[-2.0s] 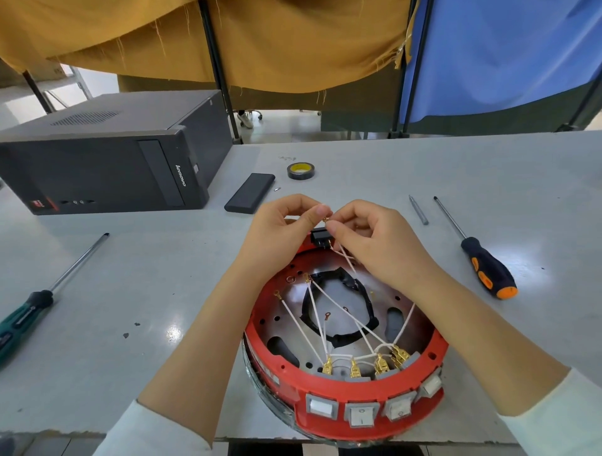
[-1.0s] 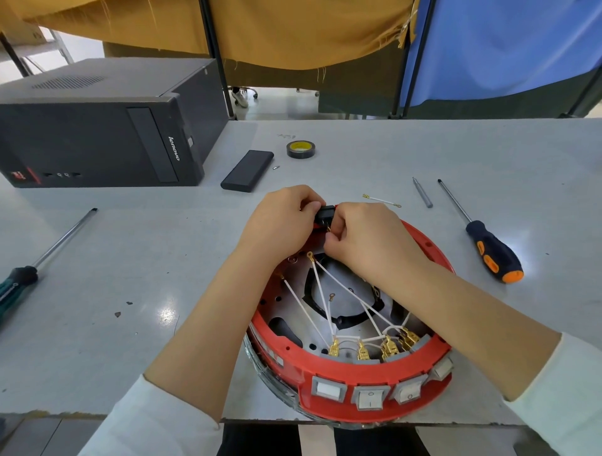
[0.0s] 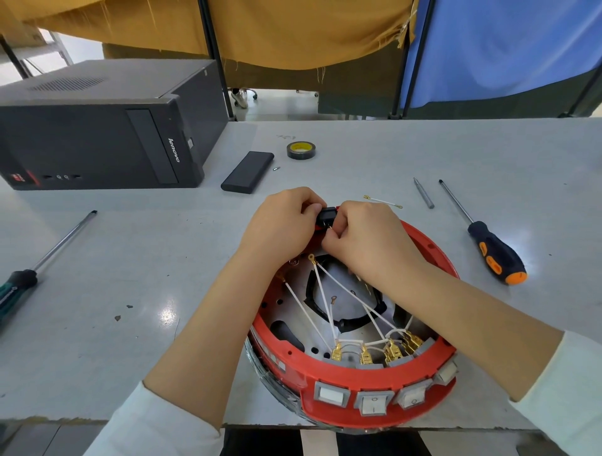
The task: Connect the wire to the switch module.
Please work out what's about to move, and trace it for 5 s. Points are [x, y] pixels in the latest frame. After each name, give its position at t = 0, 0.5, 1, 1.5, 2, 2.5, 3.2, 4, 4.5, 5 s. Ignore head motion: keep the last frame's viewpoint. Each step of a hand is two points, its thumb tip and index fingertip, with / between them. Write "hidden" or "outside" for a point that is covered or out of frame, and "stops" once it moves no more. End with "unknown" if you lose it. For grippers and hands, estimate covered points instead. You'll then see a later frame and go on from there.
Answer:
short white wire with terminal: [358, 277] [359, 278] [358, 277] [357, 278] [352, 276] [347, 274] [351, 277] [338, 257] [339, 261] [340, 265]
right hand: [334, 229]/[337, 233] [332, 229]/[336, 234] [331, 229]/[335, 233] [334, 230]/[338, 235] [328, 226]/[334, 230] [318, 235]/[335, 238] [335, 231]/[339, 240] [318, 244]/[340, 236] [331, 229]/[340, 234] [323, 222]/[355, 236]

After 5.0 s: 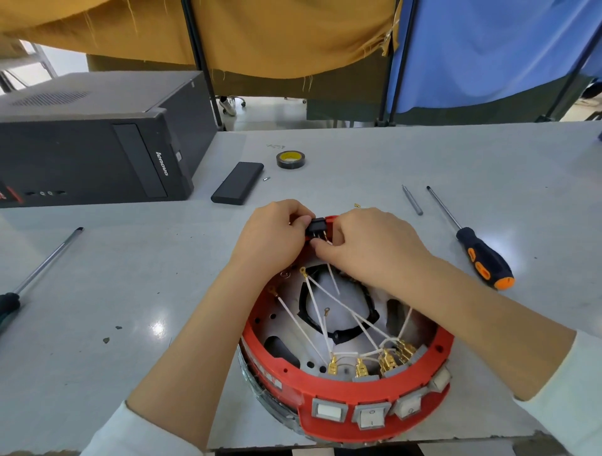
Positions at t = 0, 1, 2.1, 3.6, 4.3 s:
short white wire with terminal: [357, 206] [363, 204] [313, 242] hidden [328, 259]
right hand: [314, 234]/[346, 248] [374, 214]/[374, 218] [322, 246]/[322, 254] [315, 236]/[319, 242] [310, 225]/[324, 236]

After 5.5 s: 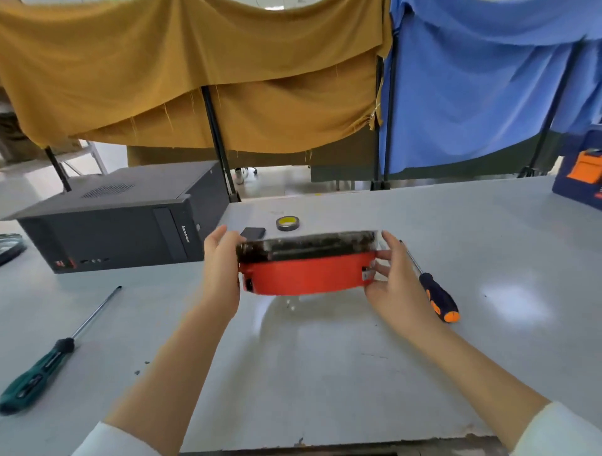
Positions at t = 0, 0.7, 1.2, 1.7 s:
round red cooker base with metal plate: [309, 262] [313, 296] [322, 277] [322, 277]
left hand: [242, 245]/[237, 231] [246, 289]/[241, 266] [272, 269]/[279, 260] [249, 282]/[257, 273]
right hand: [367, 280]/[377, 231] [381, 275]/[388, 263] [382, 263]/[375, 254] [398, 247]/[392, 240]

